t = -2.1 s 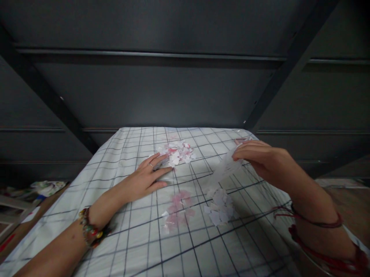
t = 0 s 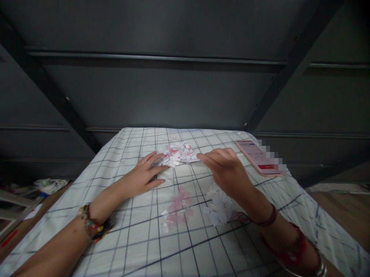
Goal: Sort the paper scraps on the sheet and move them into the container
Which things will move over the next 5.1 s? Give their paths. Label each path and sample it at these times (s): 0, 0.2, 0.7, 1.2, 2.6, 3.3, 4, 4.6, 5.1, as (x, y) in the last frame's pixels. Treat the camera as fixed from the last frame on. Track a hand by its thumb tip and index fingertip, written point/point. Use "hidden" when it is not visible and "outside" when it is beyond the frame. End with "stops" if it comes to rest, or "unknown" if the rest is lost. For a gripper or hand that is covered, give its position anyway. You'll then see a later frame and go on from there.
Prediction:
white paper card: (188, 161) (188, 161) (186, 163) (185, 164) (184, 166) (190, 167) (183, 169) (183, 173) (185, 166)
right hand: (214, 161)/(197, 159) (212, 162)/(196, 160) (206, 164)/(192, 163) (211, 163)/(194, 165) (210, 165)/(192, 165) (216, 163)/(200, 169) (206, 166)/(195, 172) (209, 166)/(196, 172) (209, 163)/(195, 168)

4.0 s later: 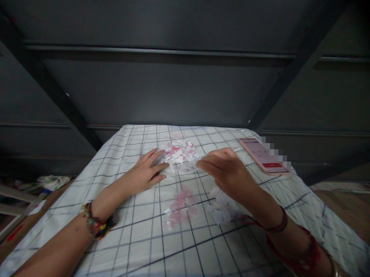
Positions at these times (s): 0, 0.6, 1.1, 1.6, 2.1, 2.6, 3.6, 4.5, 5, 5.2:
white paper card: (187, 167) (188, 170) (189, 164) (187, 164) (187, 163) (192, 163) (209, 160) (194, 159) (184, 162) (188, 163)
left hand: (165, 176)/(169, 166) (166, 177)/(170, 166) (166, 176)/(170, 168) (165, 176)/(169, 168) (165, 175)/(168, 169) (168, 179)/(174, 169) (168, 179)/(173, 168) (164, 172)/(166, 163) (161, 169)/(163, 163) (161, 169)/(163, 164)
right hand: (212, 164)/(200, 169) (214, 164)/(200, 170) (215, 161)/(200, 166) (213, 160)/(199, 166) (211, 160)/(196, 163) (223, 160)/(205, 167) (243, 154)/(225, 159) (222, 159)/(204, 158) (212, 163)/(196, 166) (216, 163)/(198, 165)

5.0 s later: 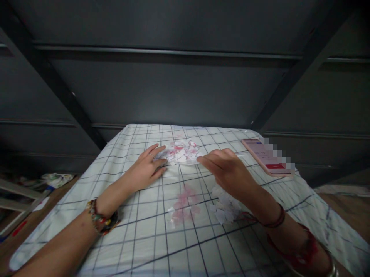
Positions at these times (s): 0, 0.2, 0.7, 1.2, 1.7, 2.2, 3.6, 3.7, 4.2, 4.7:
white paper card: (188, 161) (192, 162) (190, 166) (191, 167) (188, 167) (191, 162) (192, 176) (195, 171) (203, 157) (194, 160)
left hand: (165, 168)/(167, 162) (165, 168)/(167, 163) (165, 168)/(168, 164) (165, 169)/(168, 164) (165, 169)/(169, 164) (165, 170)/(171, 165) (167, 175)/(176, 172) stops
right hand: (216, 162)/(201, 165) (221, 163)/(203, 165) (223, 165)/(204, 168) (219, 165)/(201, 168) (216, 166)/(199, 169) (222, 164)/(203, 166) (229, 168)/(209, 171) (230, 167)/(209, 171) (231, 159)/(211, 156) (226, 160)/(207, 163)

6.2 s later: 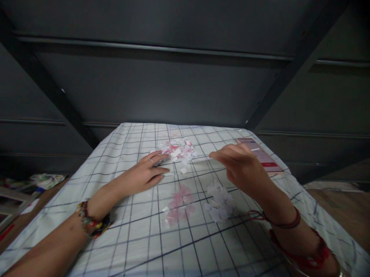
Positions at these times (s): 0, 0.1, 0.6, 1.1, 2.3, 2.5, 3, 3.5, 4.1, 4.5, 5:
white paper card: (199, 159) (200, 158) (189, 162) (195, 160) (208, 160) (214, 157) (220, 170) (207, 170) (210, 164) (202, 162) (198, 168)
right hand: (233, 161)/(211, 161) (232, 161)/(211, 161) (217, 160)/(200, 163) (229, 160)/(207, 161) (238, 154)/(221, 158) (243, 155)/(225, 155) (249, 159)/(227, 164) (242, 160)/(221, 164) (239, 162)/(219, 166) (234, 162)/(212, 163) (227, 160)/(210, 165)

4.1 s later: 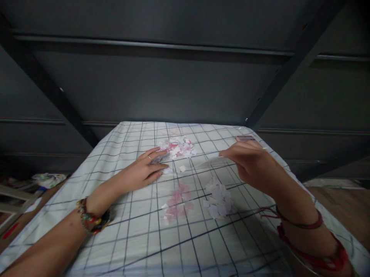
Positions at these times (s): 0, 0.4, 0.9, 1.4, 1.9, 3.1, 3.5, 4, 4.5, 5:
white paper card: (208, 162) (200, 160) (196, 165) (208, 158) (210, 162) (190, 152) (195, 152) (157, 152) (156, 150) (163, 151)
left hand: (161, 171)/(169, 168) (162, 171)/(169, 168) (160, 168)/(166, 165) (161, 170)/(168, 166) (162, 171)/(169, 168) (153, 158)/(158, 151) (138, 155)/(137, 145) (137, 156)/(130, 147) (139, 156)/(131, 145) (143, 156)/(134, 145)
right hand: (237, 159)/(218, 163) (232, 158)/(210, 160) (226, 157)/(208, 163) (230, 151)/(217, 157) (240, 151)/(224, 158) (217, 152)/(200, 148) (224, 147)/(216, 151) (174, 142)/(161, 142) (177, 144)/(161, 144) (186, 145)/(167, 145)

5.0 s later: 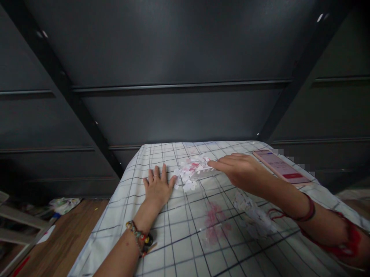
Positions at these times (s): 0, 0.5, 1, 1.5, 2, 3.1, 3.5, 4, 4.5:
white paper card: (202, 172) (201, 173) (212, 175) (214, 177) (219, 174) (227, 178) stops
right hand: (223, 166)/(205, 167) (229, 171)/(212, 170) (237, 172)/(221, 173) (240, 173)/(223, 174) (243, 172)/(225, 171) (247, 170)/(237, 174) (246, 171)/(236, 175) (246, 172)/(234, 175) (250, 167)/(239, 175)

